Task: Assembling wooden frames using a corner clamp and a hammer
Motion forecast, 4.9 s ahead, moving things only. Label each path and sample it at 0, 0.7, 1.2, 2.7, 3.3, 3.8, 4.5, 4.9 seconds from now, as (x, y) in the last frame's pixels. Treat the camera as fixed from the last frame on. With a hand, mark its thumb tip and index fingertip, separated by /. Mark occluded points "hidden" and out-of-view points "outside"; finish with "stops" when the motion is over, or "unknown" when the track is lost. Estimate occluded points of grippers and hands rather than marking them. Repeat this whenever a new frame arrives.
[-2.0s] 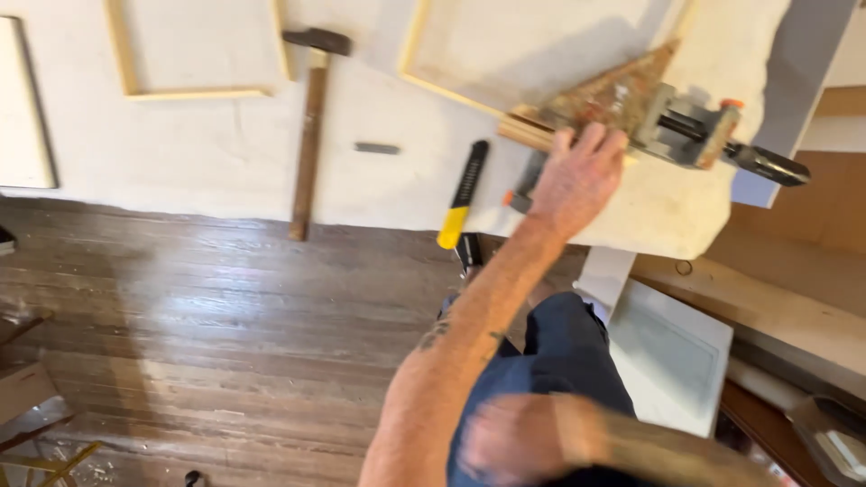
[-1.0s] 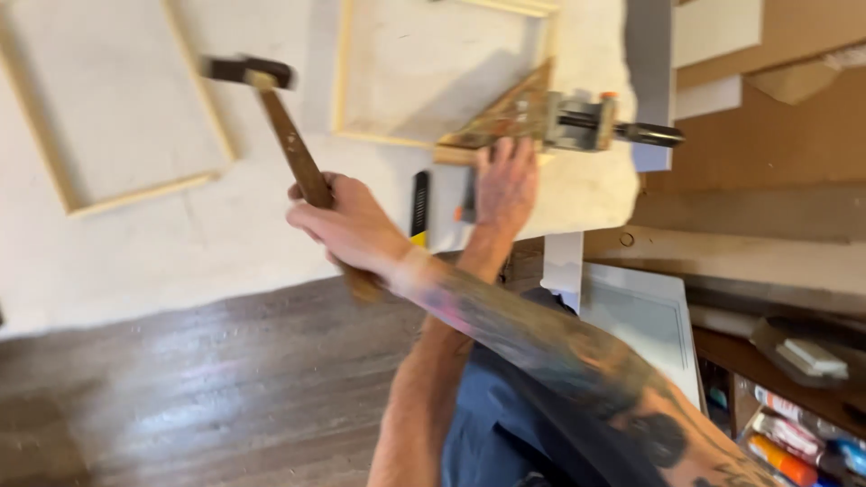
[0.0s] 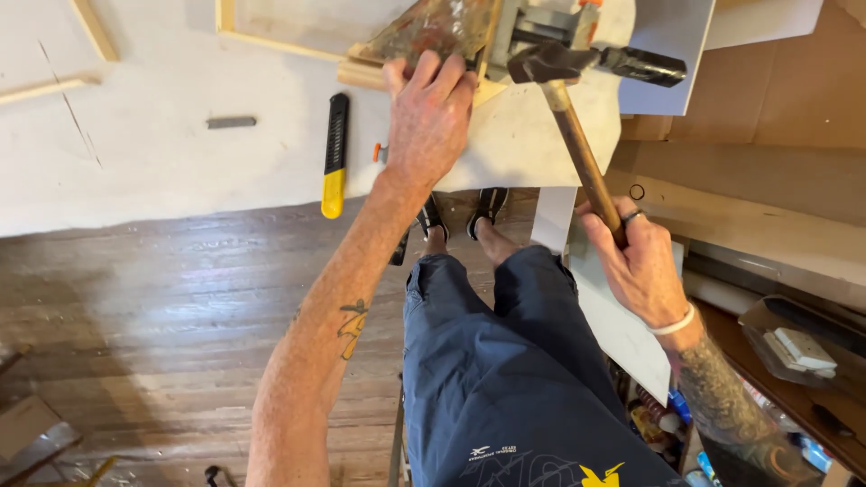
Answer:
wooden-handled hammer: (574, 142) (548, 20) outside outside (529, 156) (536, 156) (673, 196) (676, 230)
left hand: (465, 89)/(466, 83) (464, 84)/(459, 85) (458, 67)/(457, 82) (455, 74)/(457, 88) (456, 79)/(457, 88) (462, 77)/(463, 84) (485, 101)/(458, 49) (484, 106)/outside
right hand: (589, 219)/(584, 214) (489, 91)/(514, 84) (479, 83)/(504, 83) (489, 86)/(507, 86) (558, 225)/(557, 171) (560, 231)/(560, 177) (657, 286)/(657, 251) (659, 318)/(668, 276)

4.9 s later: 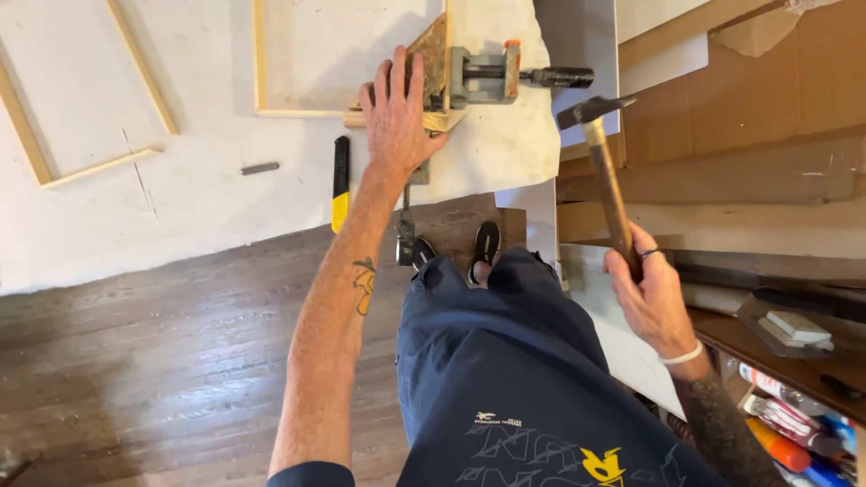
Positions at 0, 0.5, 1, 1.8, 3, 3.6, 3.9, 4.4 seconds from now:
wooden-handled hammer: (609, 187) (565, 148) (540, 140) (574, 106) (547, 152) (576, 120) (570, 123) (526, 91)
left hand: (455, 134)/(416, 55) (490, 121)/(446, 44) (489, 122)/(452, 43) (491, 121)/(453, 43) (492, 125)/(454, 42) (492, 122)/(457, 43) (489, 124)/(455, 45) (457, 151)/(442, 129)
right hand: (611, 255)/(612, 225) (577, 205)/(578, 200) (569, 190)/(572, 179) (586, 176)/(585, 168) (576, 184)/(584, 178) (586, 174)/(590, 168) (587, 175)/(590, 169) (541, 143)/(531, 124)

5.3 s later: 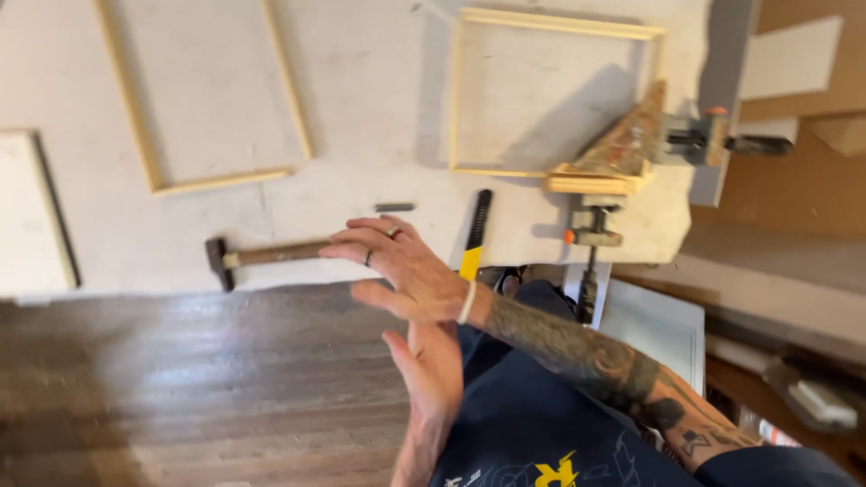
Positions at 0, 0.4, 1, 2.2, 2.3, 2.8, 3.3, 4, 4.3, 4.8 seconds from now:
wooden-handled hammer: (287, 253) (316, 247) stops
paint-stained triangular plate: (624, 145) (624, 145) (624, 145) (624, 145) (624, 145) (624, 145) (624, 145) (649, 120) (579, 83) (576, 96)
black clamp screw handle: (760, 145) (760, 145) (726, 149) (756, 150) (752, 148) (761, 143) (773, 137) (772, 132) (758, 136) (758, 136)
black clamp screw handle: (587, 295) (587, 295) (566, 294) (580, 309) (583, 292) (586, 302) (589, 299) stops
left hand: (379, 329)/(412, 260) (540, 294)/(535, 273) (584, 286)/(583, 304) (566, 298)/(595, 300) (591, 303)/(581, 299) (567, 296)/(604, 309) (632, 177)/(572, 160) (649, 158)/(611, 94) (581, 125)/(547, 68) (586, 176)/(558, 175)
right hand: (349, 297)/(321, 255) (688, 199)/(702, 145) (699, 164)/(722, 158) (754, 158)/(773, 145) (755, 149)/(760, 143) (760, 154)/(776, 149) (784, 138)/(802, 126) (764, 136)/(771, 121) (776, 86)/(760, 81) (656, 32)/(648, 22)

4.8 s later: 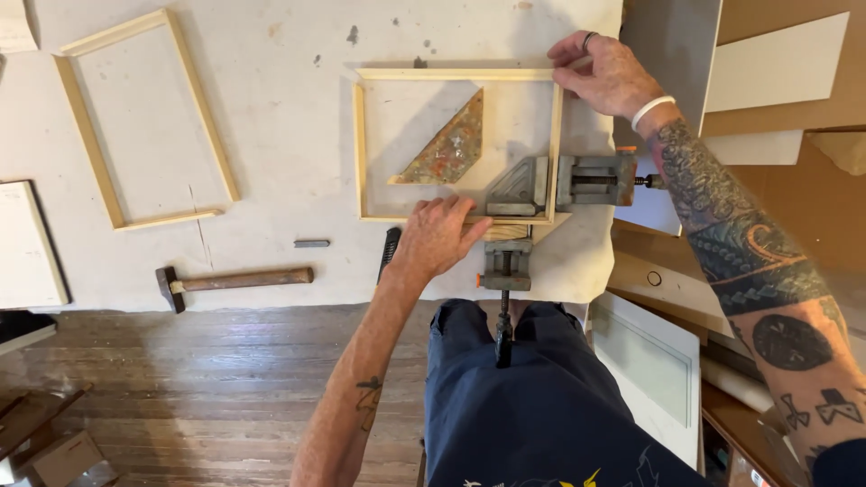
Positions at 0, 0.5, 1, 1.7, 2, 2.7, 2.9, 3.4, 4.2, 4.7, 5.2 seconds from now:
light wooden rectangular frame: (459, 146) (421, 131) (431, 236) (434, 261) (408, 316) (274, 127) (384, 56) (435, 108) (452, 135) (449, 128) (446, 130)
paint-stained triangular plate: (451, 147) (451, 147) (451, 147) (451, 147) (451, 147) (451, 147) (451, 147) (451, 147) (451, 147) (517, 151) (529, 164)
left hand: (489, 222)/(466, 219) (431, 199)/(429, 152) (360, 289)/(338, 185) (367, 373)/(345, 289) outside/(96, 373) unknown
right hand: (558, 73)/(552, 62) (558, 10)/(557, 12) (598, 243)/(592, 2) (826, 235)/(671, 128) outside/(734, 82) (525, 159)/(513, 121) (606, 179)/(596, 134) (547, 166)/(557, 137) (550, 158)/(562, 135) (551, 106)/(564, 95) (558, 105)/(564, 101)

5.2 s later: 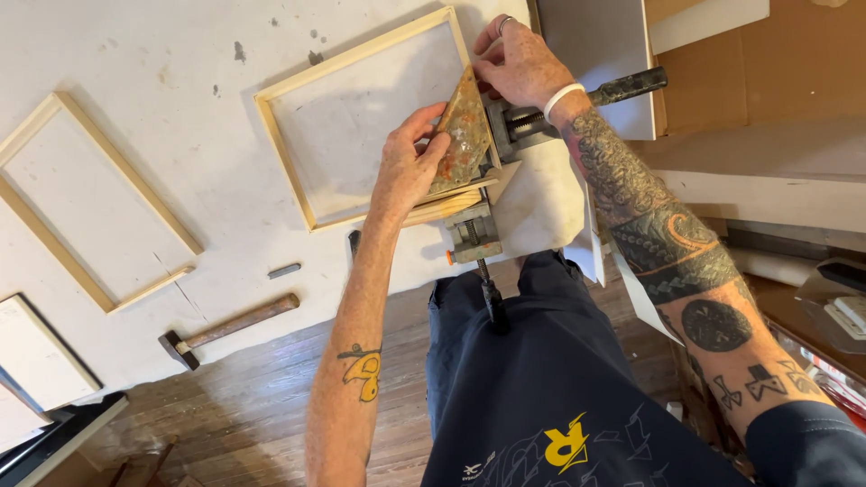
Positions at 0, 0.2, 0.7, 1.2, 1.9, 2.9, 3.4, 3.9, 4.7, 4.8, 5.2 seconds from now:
paint-stained triangular plate: (463, 135) (462, 139) (464, 134) (465, 135) (446, 172) (452, 162) (460, 152) (460, 152) (458, 146) stops
short wooden spacer block: (440, 208) (440, 208) (440, 208) (440, 208) (434, 211) (432, 216) (458, 205) (470, 199) (475, 197) stops
left hand: (444, 134)/(449, 108) (444, 139)/(449, 115) (444, 134)/(445, 115) (445, 134)/(447, 112) (407, 232)/(397, 205) (402, 228)/(393, 215) (436, 222)/(453, 212) (450, 213)/(465, 207) (469, 214)/(465, 209) (467, 215)/(465, 210) (473, 215)/(471, 204)
right hand: (475, 61)/(480, 54) (475, 64)/(480, 54) (478, 64)/(481, 56) (480, 65)/(478, 59) (464, 198)/(424, 157) (481, 172)/(459, 130) (498, 333)/(512, 298) (493, 326)/(508, 299) (504, 308)/(469, 316) (496, 316)/(480, 318) (497, 312)/(497, 316)

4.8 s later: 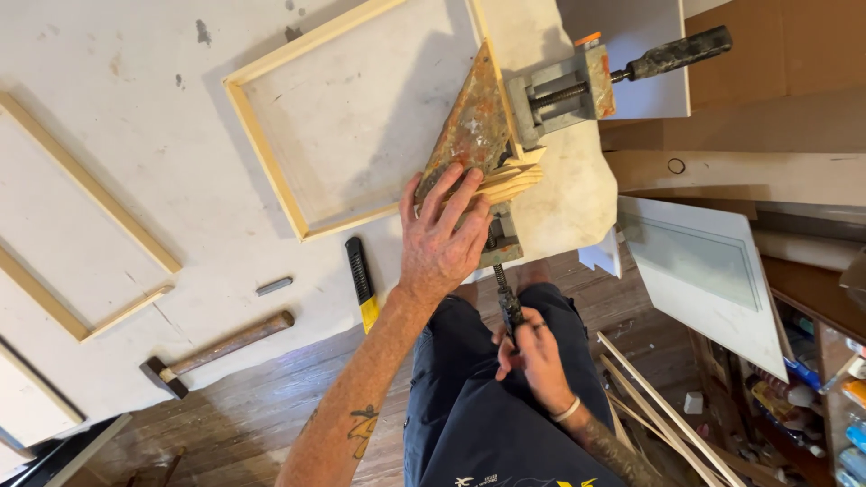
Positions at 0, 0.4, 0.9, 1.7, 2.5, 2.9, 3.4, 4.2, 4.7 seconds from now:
paint-stained triangular plate: (475, 126) (473, 123) (481, 99) (475, 101) (474, 106) (475, 102) (474, 105) (472, 94) (474, 131)
short wooden spacer block: (497, 187) (500, 185) (518, 185) (530, 175) stops
black clamp screw handle: (679, 53) (679, 53) (679, 53) (668, 65) (666, 70) (668, 64) (667, 59) (679, 47) (679, 47)
left hand: (486, 209)/(483, 203) (493, 209)/(491, 195) (508, 199)/(514, 153) (510, 189)/(504, 173) (510, 191)/(506, 174) (512, 191)/(505, 175) (518, 189)/(509, 167) (524, 196)/(514, 163) (425, 185)/(426, 145)
right hand: (519, 322)/(500, 325) (522, 320)/(520, 322) outside (692, 59)/(679, 48) (692, 52)/(679, 43) (691, 59)/(673, 46) (671, 32)/(728, 60) outside (523, 229)/(539, 214)

